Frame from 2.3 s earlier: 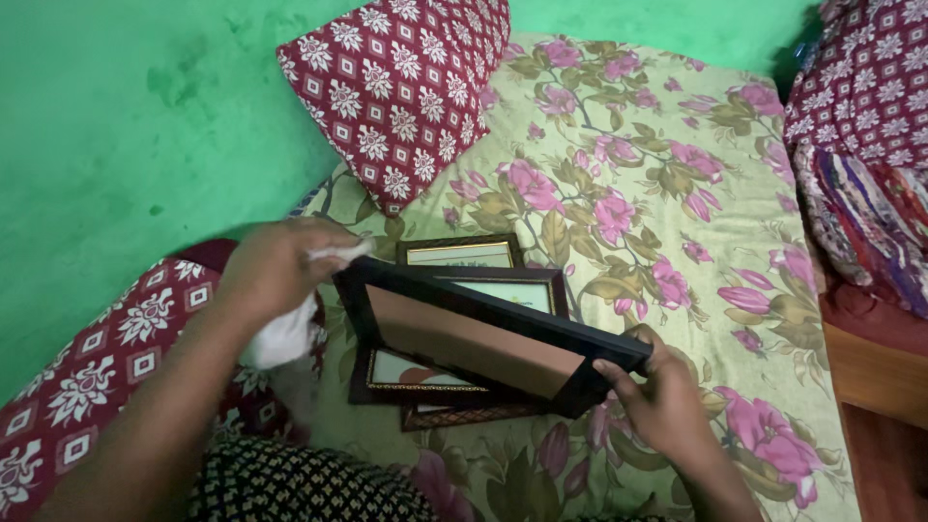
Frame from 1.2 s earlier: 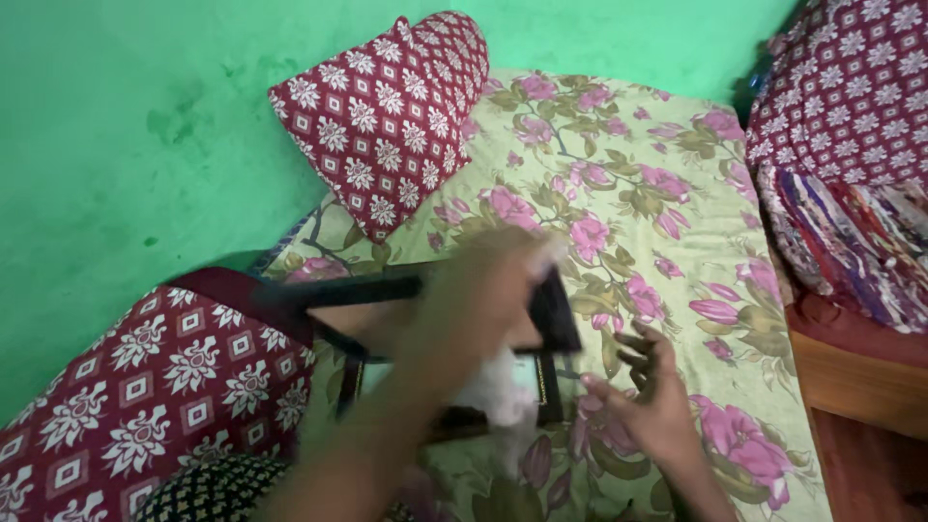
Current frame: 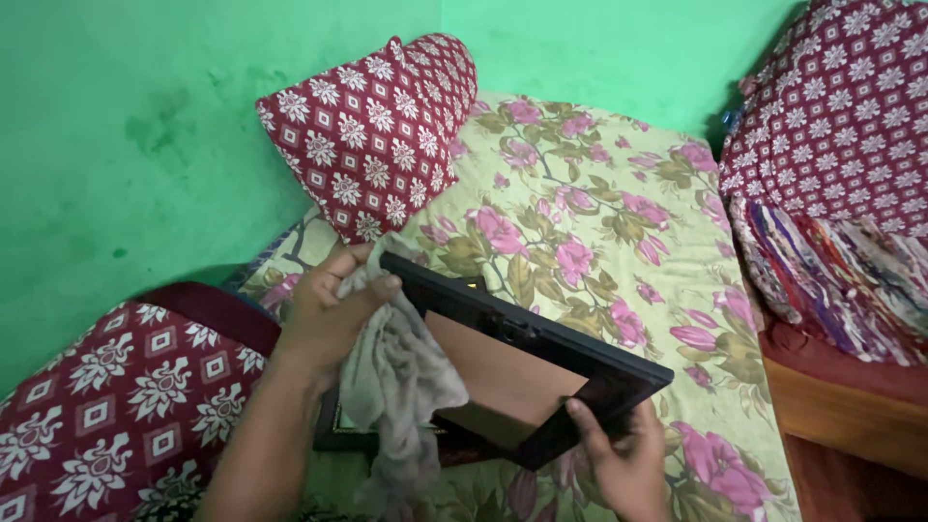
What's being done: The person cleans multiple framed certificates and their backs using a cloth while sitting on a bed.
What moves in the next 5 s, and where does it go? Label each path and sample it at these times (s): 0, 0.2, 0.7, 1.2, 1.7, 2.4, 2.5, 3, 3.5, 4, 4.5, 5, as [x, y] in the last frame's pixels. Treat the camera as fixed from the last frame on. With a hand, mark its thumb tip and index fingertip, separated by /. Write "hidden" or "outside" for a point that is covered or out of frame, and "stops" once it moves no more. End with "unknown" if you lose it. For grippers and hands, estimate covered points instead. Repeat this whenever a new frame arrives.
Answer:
grey-white cleaning cloth: [394, 370] [367, 337] [423, 331] [530, 340] [416, 357] [476, 384] [475, 394] [414, 416] [452, 445] [460, 444] [454, 407] [488, 419]
framed Silver Jubilee certificate: [505, 365] [489, 373] [513, 369] [462, 347] [491, 371] [508, 361] [508, 360] [516, 363] [495, 350] [493, 342] [488, 342] [498, 340]
left hand: [393, 281]/[394, 251] [359, 252]/[337, 219] [511, 303]/[507, 292] [598, 397]/[613, 378] [401, 264]/[411, 248] [466, 317]/[463, 309] [471, 320]/[469, 312] [509, 337]/[503, 330] [552, 350]/[554, 343] [562, 356]/[563, 346] [562, 352]/[564, 345] [639, 369]/[638, 352]
right hand: [575, 408]/[593, 385] [571, 413]/[581, 390] [569, 418]/[581, 390] [564, 421]/[580, 379] [563, 415]/[578, 383] [567, 409]/[579, 382] [568, 406]/[581, 378] [566, 409]/[579, 379] [569, 411]/[579, 378] [570, 411]/[581, 375] stops

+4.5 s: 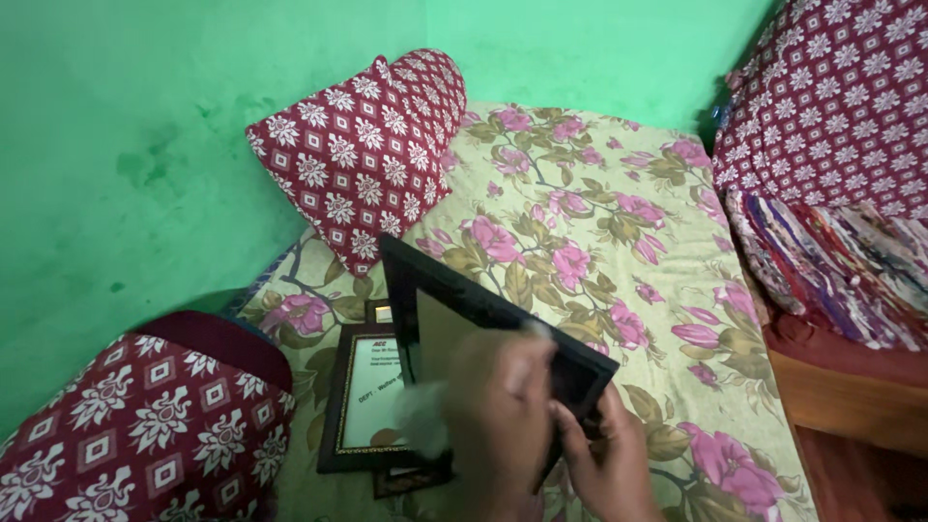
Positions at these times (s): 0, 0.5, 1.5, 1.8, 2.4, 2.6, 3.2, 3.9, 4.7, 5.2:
grey-white cleaning cloth: [426, 418] [457, 429] [331, 415] [358, 411] [367, 406] [373, 411] [363, 413] [366, 413] [348, 423] [385, 430]
framed Silver Jubilee certificate: [471, 348] [477, 347] [471, 366] [490, 365] [644, 354] [631, 373] [611, 357] [605, 346] stops
framed certificate with coloured footprints: [377, 396] [377, 396] [377, 396] [377, 396] [377, 396] [377, 396] [377, 396] [377, 396] [365, 431] [395, 428]
left hand: [535, 356]/[537, 348] [608, 371]/[606, 353] [329, 324]/[325, 314] [347, 322]/[340, 315] [366, 331]/[359, 326] [381, 340]/[372, 333] [450, 440]/[433, 370] [441, 441]/[442, 383] [410, 415]/[413, 377] [444, 449]/[459, 430]
right hand: [556, 412]/[567, 372] [571, 409]/[564, 373] [529, 409]/[533, 400] [543, 384]/[546, 383] [614, 347]/[598, 307] [585, 373]/[570, 335] [550, 327]/[546, 293] [529, 345]/[539, 323] [533, 442]/[566, 393] [554, 451]/[543, 433]

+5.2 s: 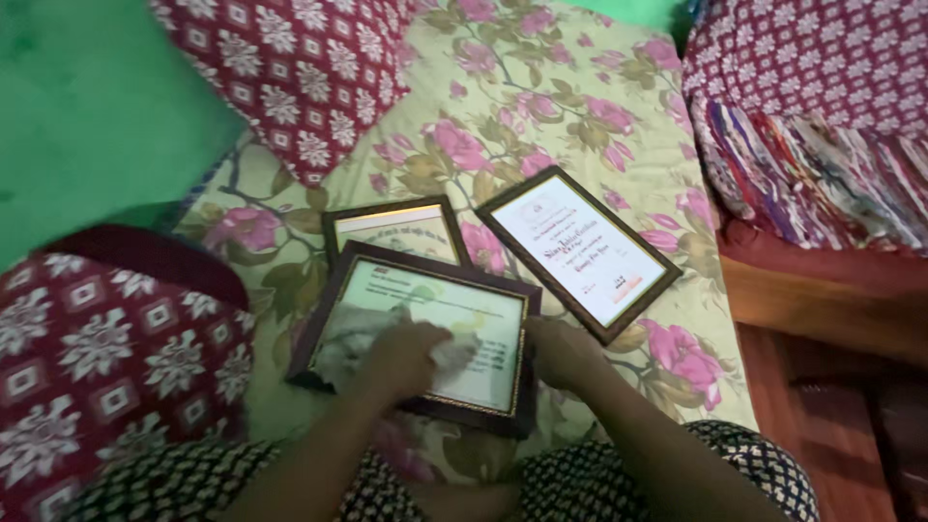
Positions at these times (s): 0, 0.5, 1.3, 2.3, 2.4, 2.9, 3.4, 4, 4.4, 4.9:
grey-white cleaning cloth: [370, 341] [422, 381] [446, 375] [367, 364] [374, 369] [414, 353] [438, 396] [321, 410] [379, 354] [304, 380]
framed certificate with coloured footprints: [423, 336] [449, 324] [452, 325] [445, 328] [446, 330] [431, 337] [431, 343] [439, 345] [429, 349] [441, 320]
left hand: [434, 356]/[447, 337] [503, 413]/[517, 394] [499, 429]/[514, 415] [365, 299]/[358, 275] [382, 304]/[374, 278] [461, 331]/[472, 309] [480, 384]/[479, 363] [330, 373]/[343, 364] [430, 381]/[440, 366] [325, 363]/[349, 330]
right hand: [539, 350]/[526, 334] [534, 360]/[526, 314] [538, 359]/[534, 321] [529, 371]/[535, 317] [531, 366]/[533, 316] [534, 353]/[531, 313] [528, 362]/[531, 332] [531, 362]/[530, 327] [506, 374]/[506, 315] [447, 409]/[441, 338]

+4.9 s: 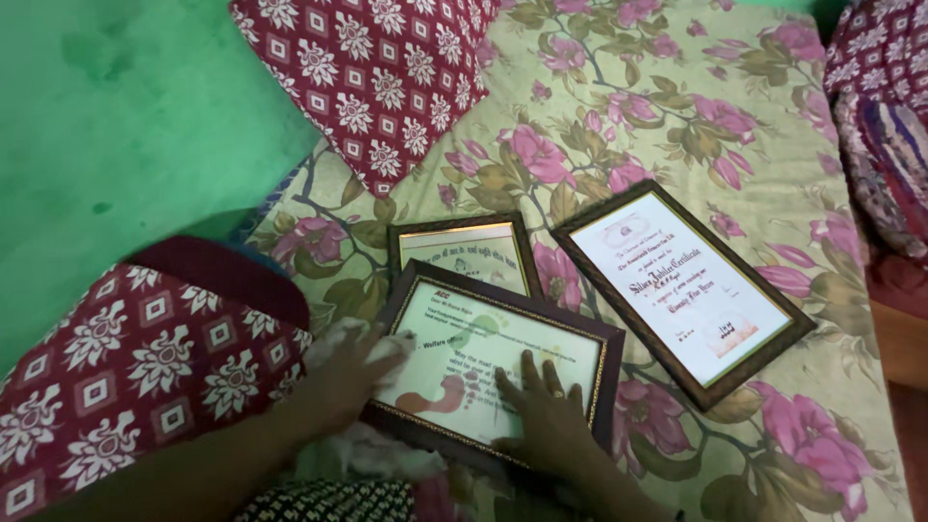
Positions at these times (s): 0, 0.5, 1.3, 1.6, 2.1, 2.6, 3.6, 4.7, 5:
grey-white cleaning cloth: [355, 399] [377, 336] [413, 274] [510, 353] [412, 338] [486, 337] [581, 423] [541, 463] [409, 435]
framed certificate with coloured footprints: [486, 371] [489, 367] [486, 374] [468, 367] [484, 375] [475, 373] [460, 370] [461, 372] [472, 372]
left hand: [377, 383]/[404, 351] [414, 300]/[433, 272] [462, 291]/[459, 260] [598, 355]/[607, 343] [433, 276]/[439, 261] [587, 321]/[580, 315] [572, 457]/[598, 426] [539, 496]/[561, 474] [408, 446]/[426, 423]
right hand: [498, 453]/[499, 371] [497, 453]/[497, 370] [506, 443]/[525, 352] [514, 431]/[531, 368] [509, 447]/[528, 355] unknown

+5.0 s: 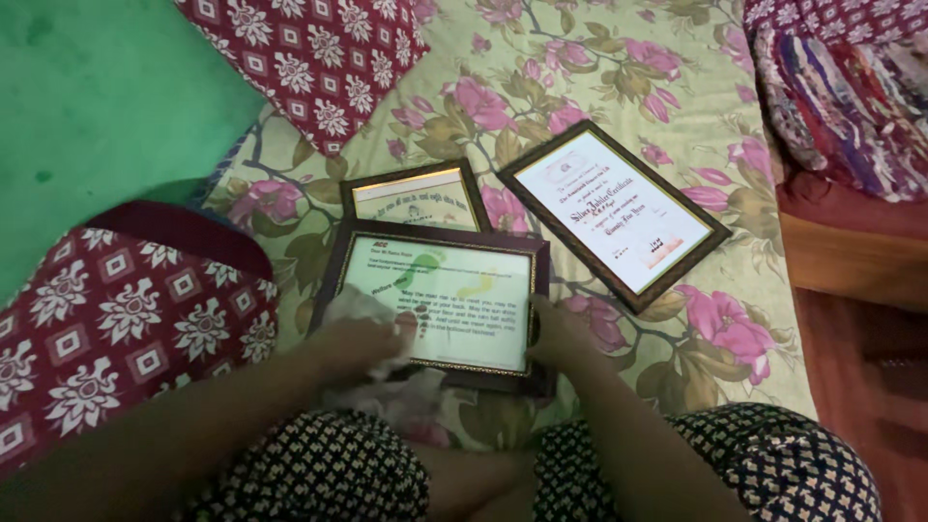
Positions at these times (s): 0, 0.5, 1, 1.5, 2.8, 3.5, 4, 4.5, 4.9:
grey-white cleaning cloth: [380, 362] [490, 369] [351, 348] [502, 358] [302, 340] [299, 314] [315, 303] [319, 277] [342, 293]
left hand: [379, 372]/[395, 351] [537, 388]/[547, 373] [350, 384]/[382, 358] [538, 403]/[547, 392] [313, 340]/[339, 302] [327, 321]/[353, 280] [345, 292]/[351, 252] [357, 286]/[357, 239] [393, 320]/[381, 268]
right hand: [526, 354]/[529, 297] [525, 332]/[538, 288] [522, 334]/[537, 286] [528, 334]/[536, 286] [439, 384]/[428, 312] [440, 388]/[429, 312] [442, 386]/[430, 312] [445, 385]/[434, 310] [508, 312]/[530, 271]

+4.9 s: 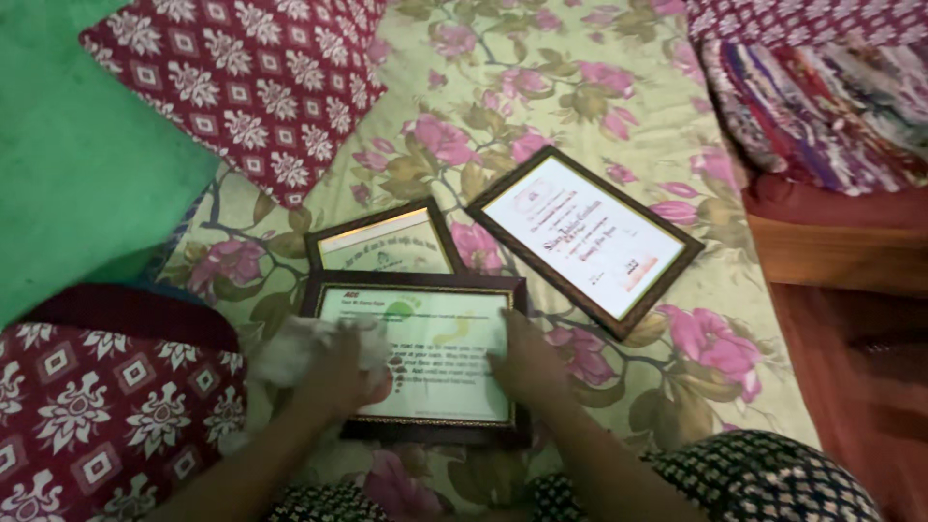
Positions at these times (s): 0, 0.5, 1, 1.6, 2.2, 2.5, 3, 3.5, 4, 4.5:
grey-white cleaning cloth: [312, 355] [501, 406] [475, 330] [510, 313] [489, 271] [504, 292] [518, 327] [476, 299] [324, 330] [279, 433]
framed certificate with coloured footprints: [413, 357] [406, 362] [428, 360] [411, 364] [411, 373] [414, 373] [411, 370] [403, 376] [407, 370] [404, 367]
left hand: [369, 376]/[351, 323] [542, 441]/[554, 420] [508, 325]/[506, 322] [561, 376]/[541, 359] [530, 290]/[525, 284] [547, 334]/[541, 327] [560, 372]/[552, 365] [504, 294]/[513, 279] [302, 316]/[304, 297] [258, 392]/[259, 364]
right hand: [485, 356]/[504, 309] [556, 318]/[540, 333] [536, 411]/[537, 403] [488, 407]/[486, 383] [483, 418]/[493, 381] [482, 414]/[493, 379] [479, 411]/[489, 374] [477, 403]/[486, 377] [484, 405]/[488, 374] [473, 464]/[471, 384]

